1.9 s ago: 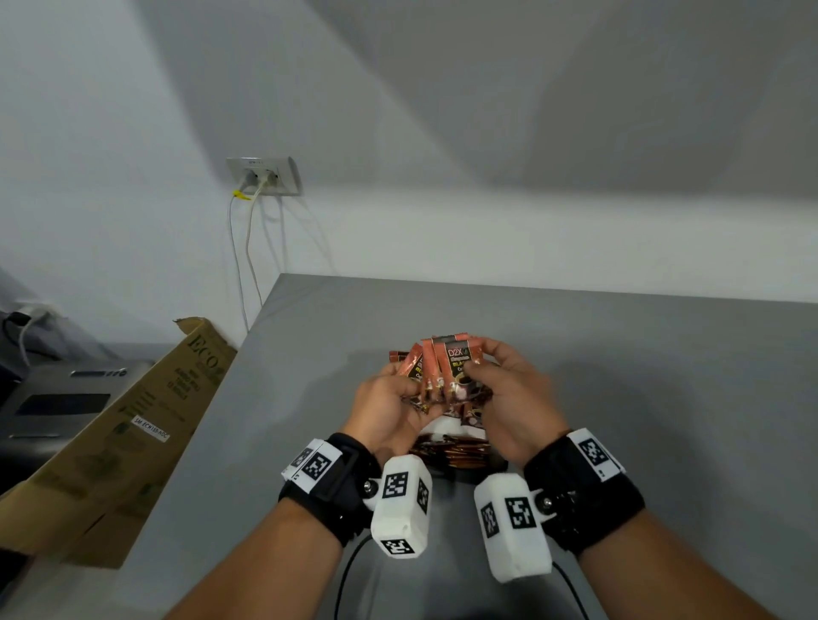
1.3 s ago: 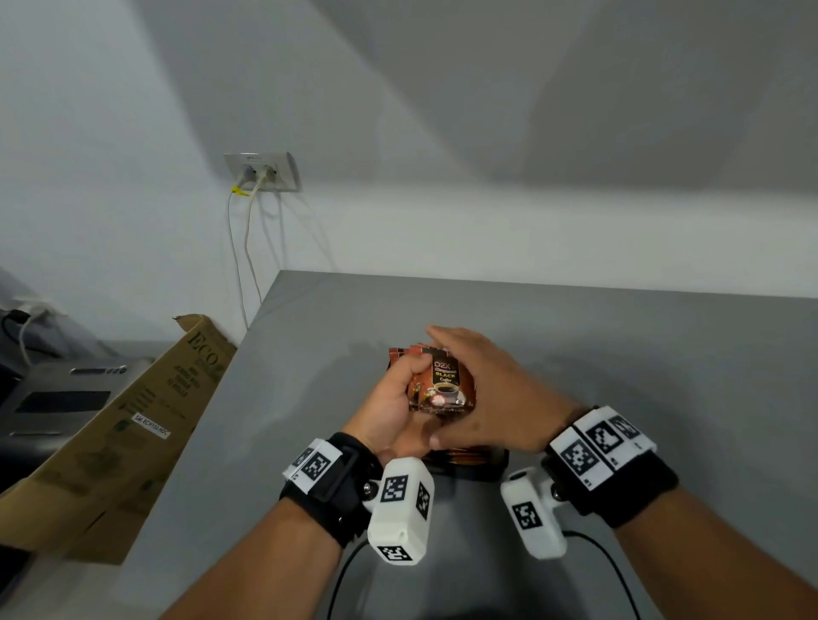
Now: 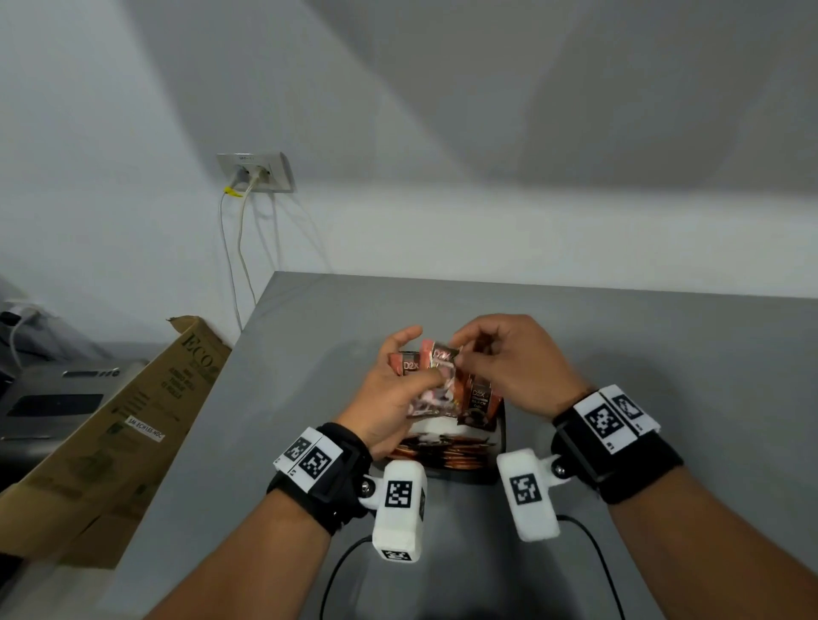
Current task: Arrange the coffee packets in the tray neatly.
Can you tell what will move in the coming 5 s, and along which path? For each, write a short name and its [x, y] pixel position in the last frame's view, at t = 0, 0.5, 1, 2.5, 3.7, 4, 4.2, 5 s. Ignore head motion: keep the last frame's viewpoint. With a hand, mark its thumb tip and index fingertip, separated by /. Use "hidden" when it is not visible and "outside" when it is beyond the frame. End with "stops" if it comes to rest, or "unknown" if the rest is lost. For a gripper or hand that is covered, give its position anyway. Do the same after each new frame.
bunch of orange coffee packets: [429, 382] [378, 401] [381, 391] [389, 383] [378, 379] [345, 377] [346, 383] [402, 369]
left hand: [450, 380]/[428, 331] [389, 390]/[383, 355] [397, 406]/[398, 361] [405, 411]/[398, 363] [393, 399]/[379, 357] [357, 383]/[363, 365] [358, 391]/[358, 370] [394, 392]/[390, 364]
right hand: [458, 358]/[451, 351] [500, 394]/[483, 393] [492, 397]/[482, 389] [417, 379]/[413, 370] [392, 381]/[388, 374] [435, 367]/[427, 361] [424, 385]/[413, 379] [417, 364]/[408, 360]

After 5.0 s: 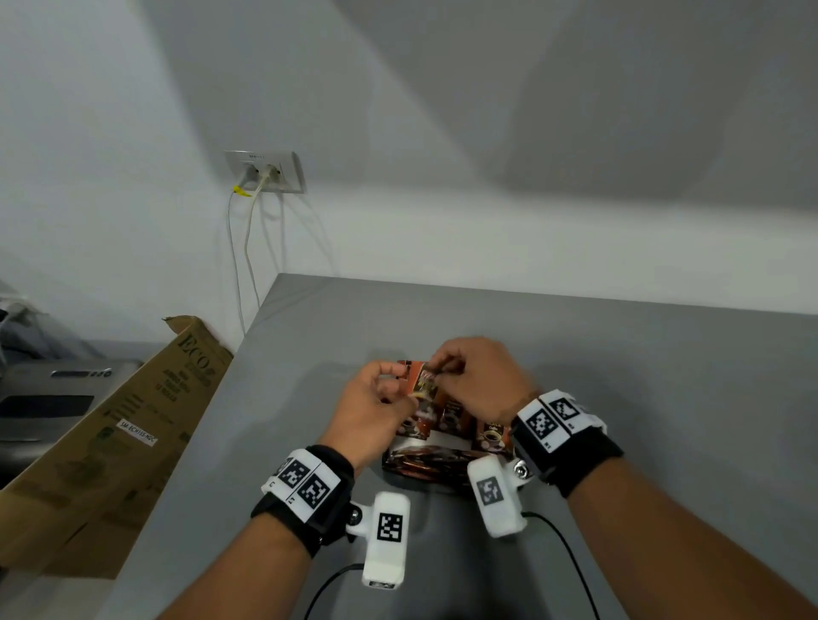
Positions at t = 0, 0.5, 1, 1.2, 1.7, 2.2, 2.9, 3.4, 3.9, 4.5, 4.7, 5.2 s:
bunch of orange coffee packets: hidden hidden hidden hidden [445, 451] [485, 433] [445, 398] [458, 405] [439, 397] [449, 392] [424, 380] [437, 401]
left hand: [410, 406]/[407, 377] [397, 425]/[402, 405] [433, 452]/[433, 427] [434, 453]/[433, 429] [418, 449]/[425, 430] [418, 444]/[431, 436] [469, 395]/[480, 381] [476, 425]/[483, 410] [448, 394]/[454, 365] [442, 362]/[455, 381] [434, 381]/[422, 360] [432, 389]/[440, 363]
right hand: [436, 378]/[426, 373] [469, 405]/[456, 402] [469, 470]/[466, 441] [462, 462]/[460, 444] [472, 444]/[448, 433] [502, 437]/[486, 410] [462, 397]/[469, 354] [465, 363]/[467, 364] [463, 381]/[466, 365] [483, 365]/[478, 359] [477, 408]/[460, 390] [494, 366]/[479, 361]

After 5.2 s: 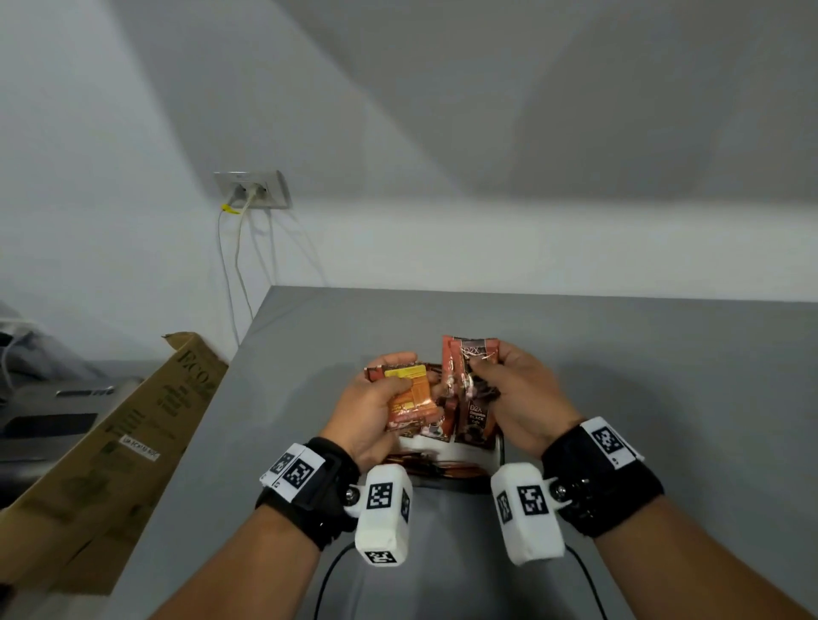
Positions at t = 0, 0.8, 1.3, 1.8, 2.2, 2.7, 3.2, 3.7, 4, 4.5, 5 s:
bunch of orange coffee packets: [415, 395] [427, 384] [425, 389] [470, 372] [441, 376] [419, 395] [425, 406] [395, 388] [371, 397] [372, 403] [391, 389]
orange coffee packet: hidden hidden hidden hidden hidden hidden hidden [445, 361] [473, 419] [472, 425] [474, 428]
left hand: [411, 384]/[418, 360] [413, 386]/[398, 348] [423, 387]/[421, 365] [404, 396]/[420, 380] [415, 393]/[409, 356] [426, 382]/[447, 374] [434, 403]/[451, 378] [424, 384]/[412, 352] [393, 393]/[386, 365] [389, 408]/[392, 378] [415, 397]/[402, 370]
right hand: [467, 360]/[453, 356] [455, 377]/[443, 363] [445, 380]/[433, 372] [479, 365]/[466, 358] [460, 377]/[454, 357] [419, 396]/[429, 355] [414, 451]/[395, 363] [471, 359]/[467, 360] [496, 411]/[483, 412] [491, 417]/[481, 411] [450, 378]/[442, 374]

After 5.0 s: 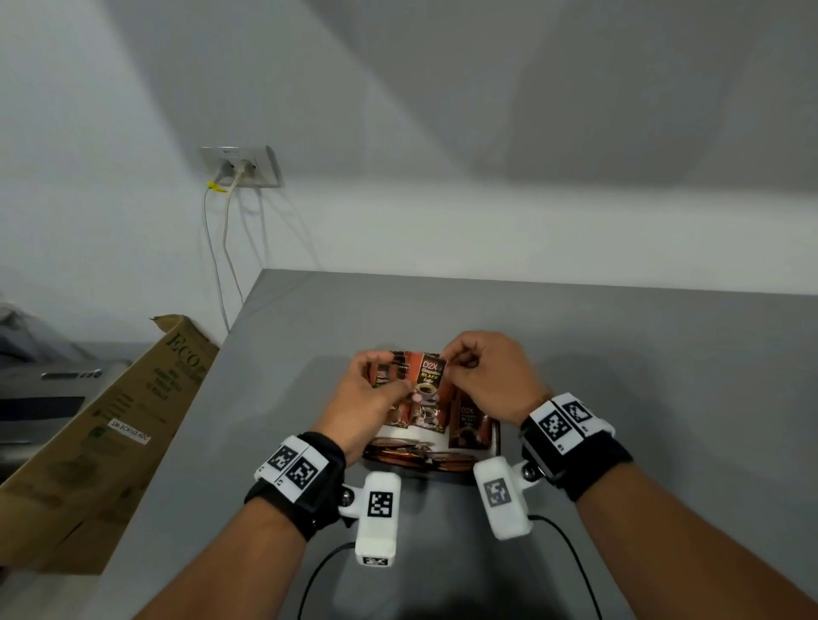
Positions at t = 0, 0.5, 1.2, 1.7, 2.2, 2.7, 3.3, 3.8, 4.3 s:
bunch of orange coffee packets: [386, 380] [352, 394] [391, 389] [344, 391] [344, 399] [352, 387] [363, 402] hidden hidden
orange coffee packet: [428, 377] [427, 414] hidden hidden hidden hidden hidden hidden hidden
orange coffee packet: hidden hidden hidden hidden hidden [399, 381] [430, 412] stops
orange coffee packet: hidden hidden hidden hidden hidden hidden hidden [463, 381] [474, 426]
left hand: [411, 389]/[398, 361] [368, 413]/[368, 383] [409, 414]/[394, 379] [356, 407]/[358, 380] [352, 408]/[353, 383] [389, 394]/[374, 370] [378, 419]/[377, 395] [411, 401]/[408, 380] [394, 456]/[407, 420]
right hand: [447, 370]/[439, 366] [452, 399]/[434, 399] [417, 387]/[411, 384] [424, 393]/[404, 399] [418, 391]/[399, 395] [425, 372]/[418, 370] [452, 405]/[444, 404] [472, 376]/[470, 372] [484, 417]/[479, 409]

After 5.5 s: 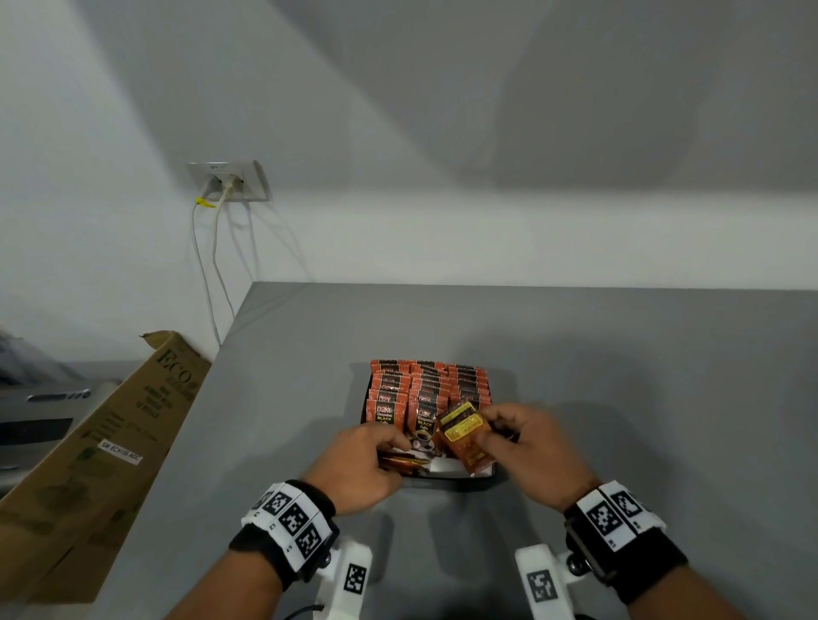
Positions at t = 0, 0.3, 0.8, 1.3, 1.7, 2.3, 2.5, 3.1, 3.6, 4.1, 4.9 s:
bunch of orange coffee packets: [465, 435] [439, 412] [415, 397] [416, 396] [401, 391] [421, 389] [385, 383] [433, 402] [419, 397] [428, 396] [420, 414]
left hand: [400, 475]/[414, 452] [437, 432]/[424, 393] [428, 390]/[441, 380] [427, 385]/[435, 380] [420, 394]/[421, 374] [408, 368]/[421, 379] [399, 380]/[390, 373] [386, 360]/[399, 347] [401, 396]/[390, 363] [421, 400]/[406, 405] [438, 420]/[448, 387]
right hand: [478, 433]/[465, 428] [454, 416]/[447, 403] [411, 439]/[407, 353] [430, 388]/[430, 362] [433, 407]/[437, 396] [446, 375]/[444, 367] [443, 403]/[428, 385] [446, 402]/[436, 386] [450, 409]/[446, 389] [442, 396]/[443, 377] [413, 453]/[395, 374]

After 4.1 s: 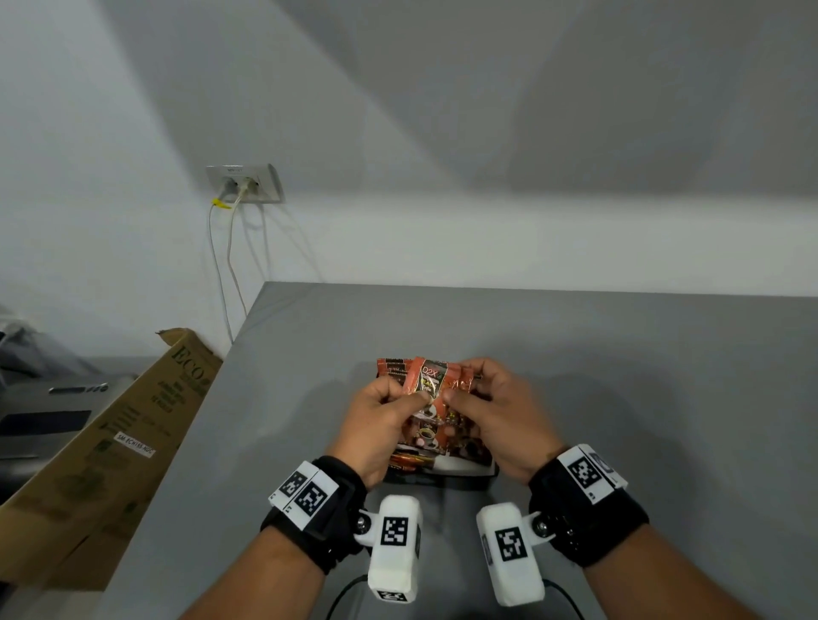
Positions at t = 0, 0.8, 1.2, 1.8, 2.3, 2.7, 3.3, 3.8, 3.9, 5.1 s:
bunch of orange coffee packets: [432, 392] [424, 409] [423, 396] [380, 403] [408, 411] [365, 389] [379, 411] [396, 403] [409, 393] [412, 393]
left hand: [426, 397]/[410, 401] [440, 415]/[452, 384] [433, 404]/[438, 371] [390, 398]/[393, 370] [417, 422]/[410, 383] [382, 395]/[383, 371] [386, 426]/[384, 404] [402, 429]/[398, 400] [392, 426]/[396, 392] [406, 464]/[401, 451]
right hand: [445, 393]/[447, 375] [416, 448]/[400, 370] [414, 418]/[412, 357] [475, 425]/[463, 419] [462, 417]/[455, 404] [449, 401]/[439, 387] [444, 423]/[413, 405] [409, 405]/[397, 391] [422, 384]/[415, 383] [434, 386]/[427, 381]

